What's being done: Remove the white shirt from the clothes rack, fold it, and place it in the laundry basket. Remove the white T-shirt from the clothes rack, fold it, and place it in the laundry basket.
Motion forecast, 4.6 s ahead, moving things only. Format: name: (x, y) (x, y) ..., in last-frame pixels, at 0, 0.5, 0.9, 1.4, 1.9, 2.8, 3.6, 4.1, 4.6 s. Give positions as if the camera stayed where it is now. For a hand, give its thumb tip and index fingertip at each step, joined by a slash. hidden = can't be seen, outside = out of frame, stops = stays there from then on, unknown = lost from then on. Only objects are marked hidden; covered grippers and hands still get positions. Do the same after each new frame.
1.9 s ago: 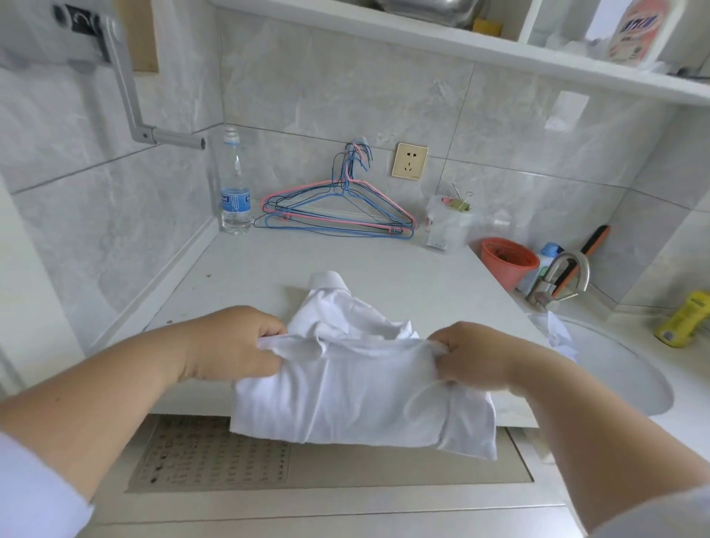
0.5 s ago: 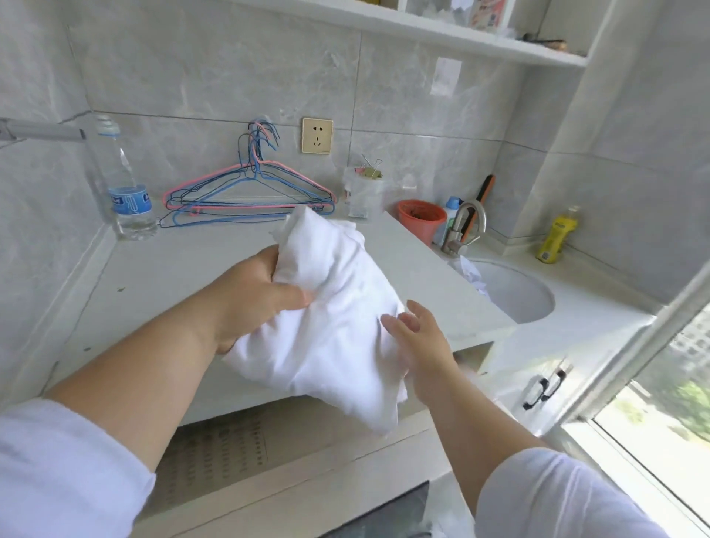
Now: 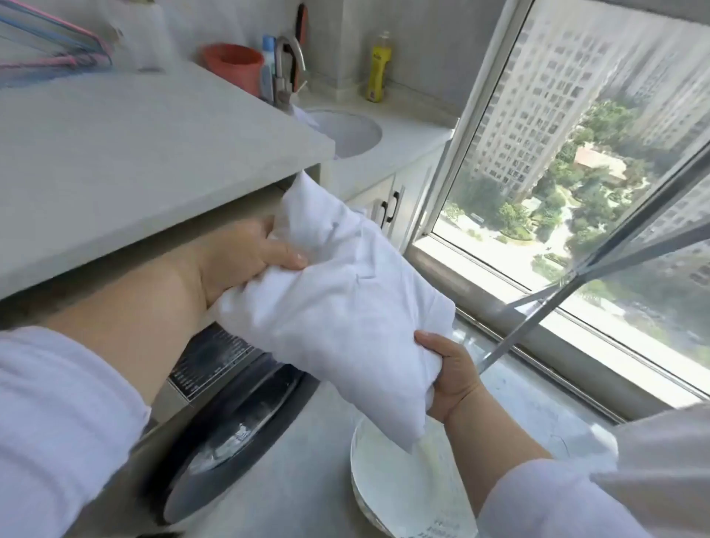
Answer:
white shirt: (344, 305) (461, 452) (428, 460) (408, 469) (419, 455) hidden hidden hidden hidden
left hand: (313, 268)/(320, 240) (434, 428)/(423, 404) (401, 435)/(395, 424) (384, 448)/(376, 436) (407, 432)/(405, 422) outside outside outside outside
right hand: (410, 349)/(380, 336) (505, 475)/(502, 462) (463, 479)/(459, 468) (434, 484)/(436, 477) (453, 474)/(455, 471) outside outside outside outside

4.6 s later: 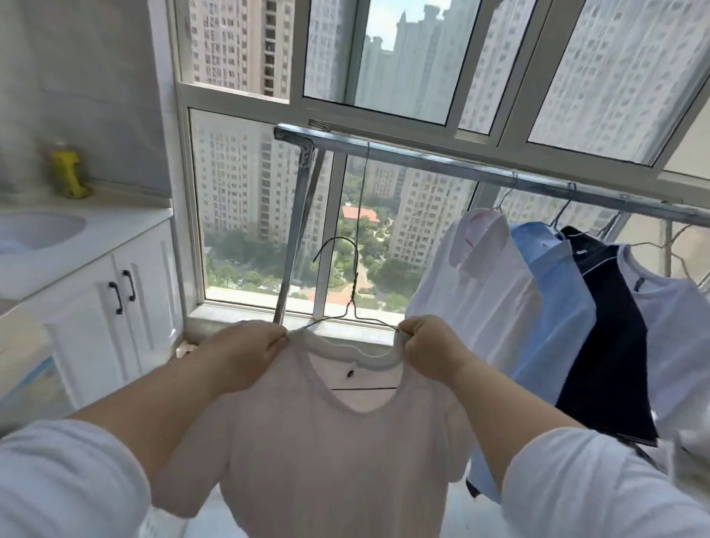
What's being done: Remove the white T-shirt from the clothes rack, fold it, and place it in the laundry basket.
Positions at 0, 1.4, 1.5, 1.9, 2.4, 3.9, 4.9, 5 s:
off-white round-neck T-shirt: (338, 460) (368, 351) (366, 355) (334, 335) (318, 323) (151, 400) (113, 440) (140, 431)
black wire hanger: (353, 319) (404, 255) (441, 252) (492, 218) (460, 205) hidden hidden hidden
left hand: (286, 333)/(272, 355) (360, 245)/(358, 256) (335, 248)/(334, 261) (342, 250)/(344, 260) (321, 232)/(324, 242) outside outside/(51, 266) outside/(76, 265)
right hand: (410, 344)/(410, 350) (408, 254)/(401, 260) (442, 248)/(440, 261) (510, 225)/(495, 217) (459, 211)/(456, 216) (226, 241)/(225, 252) outside outside

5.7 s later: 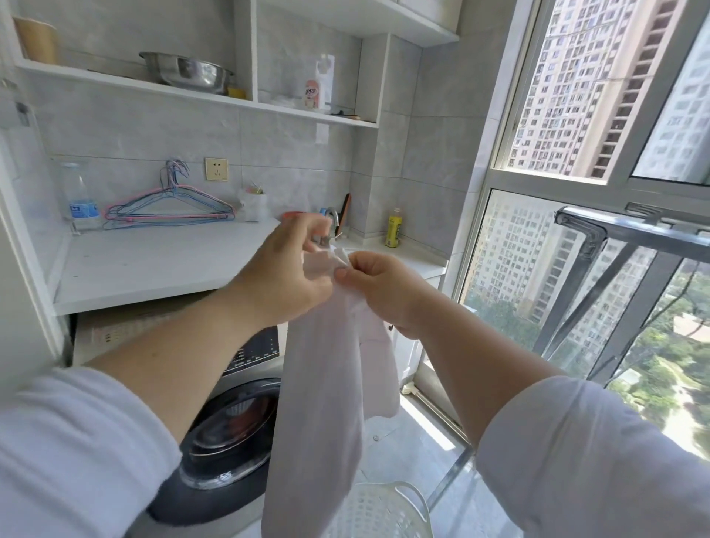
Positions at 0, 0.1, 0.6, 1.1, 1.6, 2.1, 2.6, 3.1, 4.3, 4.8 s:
off-white round-neck T-shirt: (327, 394) (325, 405) (317, 392) (284, 374) (242, 369) (153, 356) (163, 296) (205, 246) (217, 271) (225, 272)
left hand: (332, 276)/(340, 231) (339, 316)/(351, 233) (325, 266)/(321, 267) (305, 234)/(301, 234) (244, 226)/(236, 224) (93, 258)/(73, 237) (82, 163)/(94, 166) (143, 131)/(139, 129) (203, 235)/(188, 215) (229, 239)/(226, 234)
right hand: (332, 271)/(341, 289) (331, 280)/(341, 296) (350, 329)/(373, 317) (328, 328)/(330, 301) (317, 321)/(320, 339) (283, 264)/(275, 271) (281, 223)/(276, 213) (284, 183)/(278, 183) (255, 233)/(266, 225) (268, 239)/(271, 238)

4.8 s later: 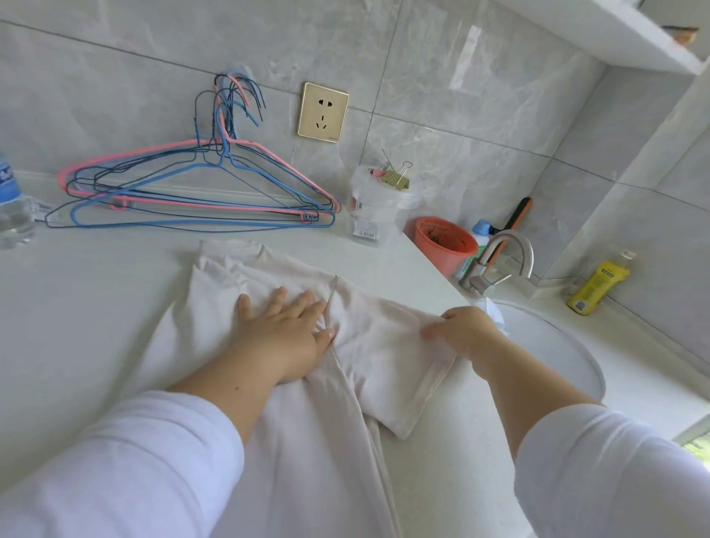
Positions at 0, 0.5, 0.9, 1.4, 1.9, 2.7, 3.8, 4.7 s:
off-white round-neck T-shirt: (305, 416) (281, 460) (247, 481) outside outside outside outside outside
left hand: (331, 323)/(321, 293) (265, 291)/(275, 304) (237, 336)/(237, 313) (279, 379)/(292, 341) outside/(143, 478) unknown
right hand: (423, 333)/(430, 331) (233, 320)/(242, 337) (281, 388)/(273, 360) (271, 447)/(269, 393) outside outside (337, 465)/(346, 385) outside

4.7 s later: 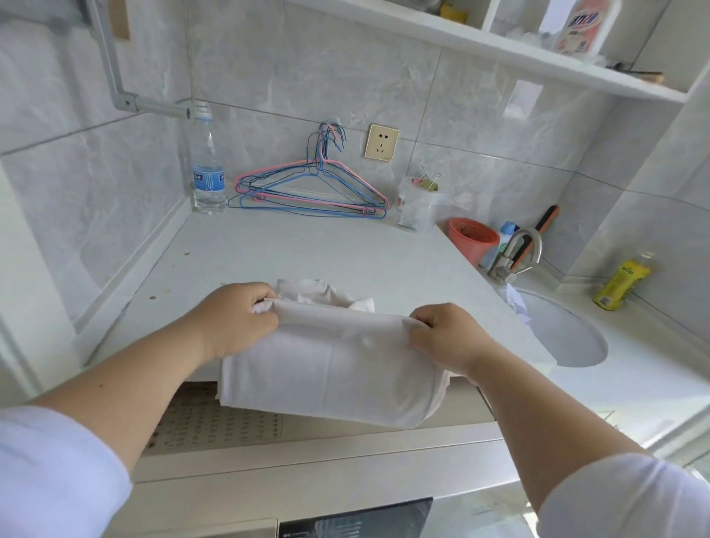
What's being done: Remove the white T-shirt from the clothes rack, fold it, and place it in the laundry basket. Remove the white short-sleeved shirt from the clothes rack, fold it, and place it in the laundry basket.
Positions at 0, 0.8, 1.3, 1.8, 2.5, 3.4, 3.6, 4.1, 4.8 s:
off-white round-neck T-shirt: (333, 361) (318, 341) (441, 429) outside outside outside outside hidden hidden
left hand: (269, 315)/(270, 318) (288, 312)/(291, 295) (403, 378)/(408, 370) outside outside outside outside unknown
right hand: (418, 334)/(424, 345) (357, 323)/(354, 305) (496, 439)/(504, 434) outside outside outside outside unknown

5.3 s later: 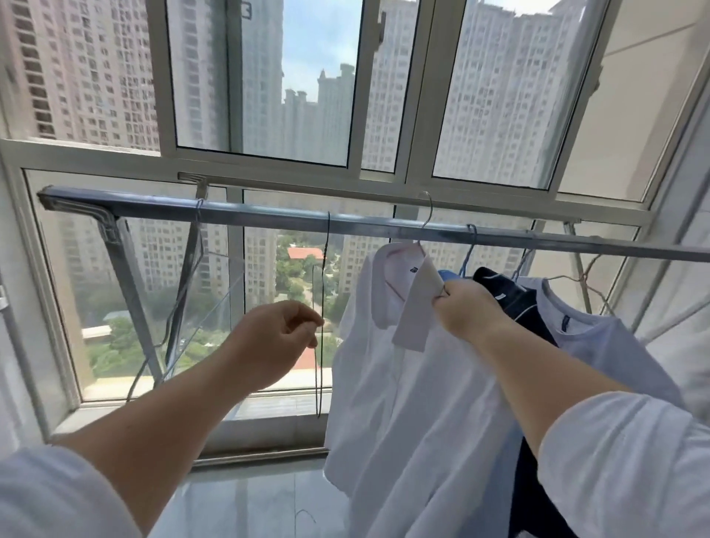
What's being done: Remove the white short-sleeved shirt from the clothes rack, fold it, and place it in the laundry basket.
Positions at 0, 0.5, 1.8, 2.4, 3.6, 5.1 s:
white collared short-sleeved shirt: (416, 410) outside outside outside outside (207, 503)
pink wire hanger: (417, 246) (362, 451) (232, 419) (241, 422) (255, 418) (402, 261)
left hand: (309, 324)/(326, 325) (253, 461)/(270, 440) (202, 378)/(212, 369) (161, 367)/(112, 394) (206, 373)/(216, 388) (227, 343)/(208, 373)
right hand: (444, 294)/(442, 309) (452, 459)/(448, 461) (322, 433)/(322, 447) (373, 433)/(362, 433) (301, 393)/(309, 389) (441, 285)/(440, 293)

